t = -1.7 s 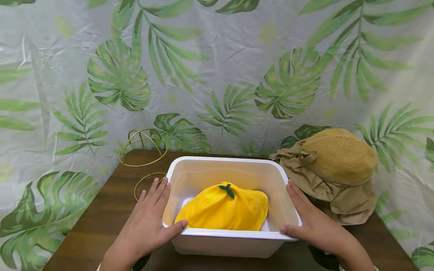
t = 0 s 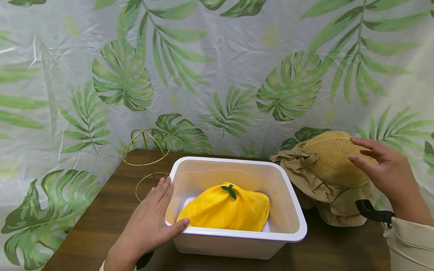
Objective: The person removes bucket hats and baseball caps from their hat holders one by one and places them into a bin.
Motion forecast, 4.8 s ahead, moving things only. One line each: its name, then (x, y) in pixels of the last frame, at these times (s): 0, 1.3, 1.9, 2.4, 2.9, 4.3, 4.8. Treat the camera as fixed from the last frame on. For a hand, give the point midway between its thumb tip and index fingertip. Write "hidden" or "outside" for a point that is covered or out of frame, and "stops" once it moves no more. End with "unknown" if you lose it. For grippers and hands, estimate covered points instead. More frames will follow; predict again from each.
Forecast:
straw bucket hat with khaki brim and bow: (332, 169) (330, 167) (330, 167) (330, 167) (330, 167) (338, 152) (332, 145)
right hand: (350, 147) (346, 138) (345, 141) (345, 140) (343, 139) (364, 120) (362, 112)

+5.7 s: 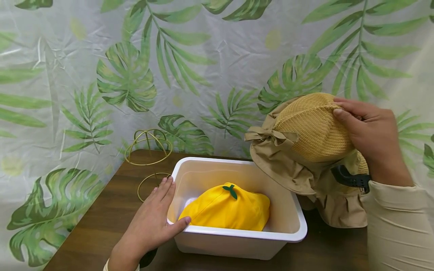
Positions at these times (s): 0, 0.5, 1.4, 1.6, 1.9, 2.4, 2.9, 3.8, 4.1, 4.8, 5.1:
straw bucket hat with khaki brim and bow: (309, 139) (290, 140) (250, 151) (244, 156) (237, 163) (230, 169) (228, 176) (226, 182) (226, 184) stops
right hand: (334, 107) (317, 106) (272, 117) (264, 123) (253, 129) (243, 136) (238, 149) (235, 163) (235, 169) (232, 171) (227, 164)

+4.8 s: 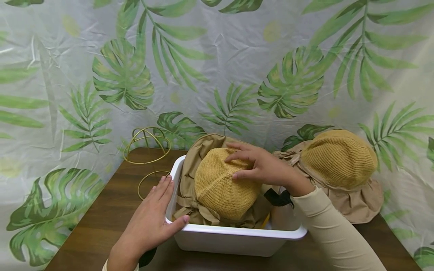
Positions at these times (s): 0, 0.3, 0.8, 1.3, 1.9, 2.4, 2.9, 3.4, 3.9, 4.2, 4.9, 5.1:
straw bucket hat with khaki brim and bow: (225, 184) (226, 185) (225, 185) (225, 187) (223, 192) (222, 194) (222, 196) (222, 195) (222, 195) (223, 195) (220, 196) (219, 196)
right hand: (231, 169) (225, 162) (222, 167) (222, 175) (219, 185) unknown

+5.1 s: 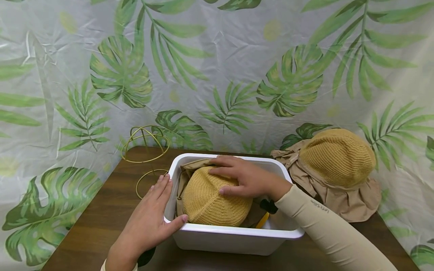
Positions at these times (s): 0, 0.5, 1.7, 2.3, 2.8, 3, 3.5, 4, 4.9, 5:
straw bucket hat with khaki brim and bow: (218, 195) (216, 198) (220, 203) (225, 199) stops
right hand: (216, 181) (212, 190) (218, 196) (226, 173) (272, 151) (287, 147) (337, 137) (352, 135) (347, 138) (347, 138)

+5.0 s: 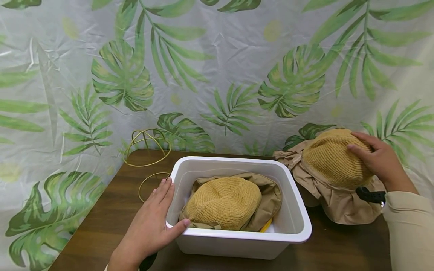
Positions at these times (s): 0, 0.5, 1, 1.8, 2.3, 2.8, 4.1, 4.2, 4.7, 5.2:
straw bucket hat with pinkish-beige brim: (335, 169) (335, 169) (335, 169) (340, 162) (337, 155) (320, 151) (292, 155) (290, 155) (281, 154) (274, 154)
right hand: (351, 138) (352, 138) (355, 135) (364, 124) (363, 113) (340, 107) (301, 114) (300, 114) (294, 112) (283, 118)

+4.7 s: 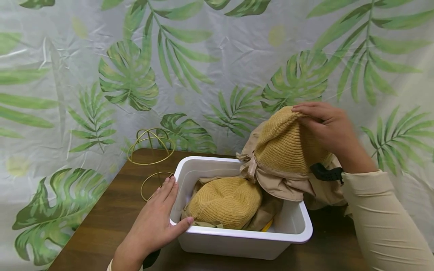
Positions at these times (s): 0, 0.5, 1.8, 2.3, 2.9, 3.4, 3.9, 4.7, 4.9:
straw bucket hat with pinkish-beige brim: (290, 154) (283, 154) (278, 148) (270, 148) (257, 153) (247, 166) (248, 165) (243, 169) (243, 169)
right hand: (297, 115) (286, 121) (267, 136) (257, 145) (243, 170) (226, 201) (226, 204) (265, 137) (260, 140)

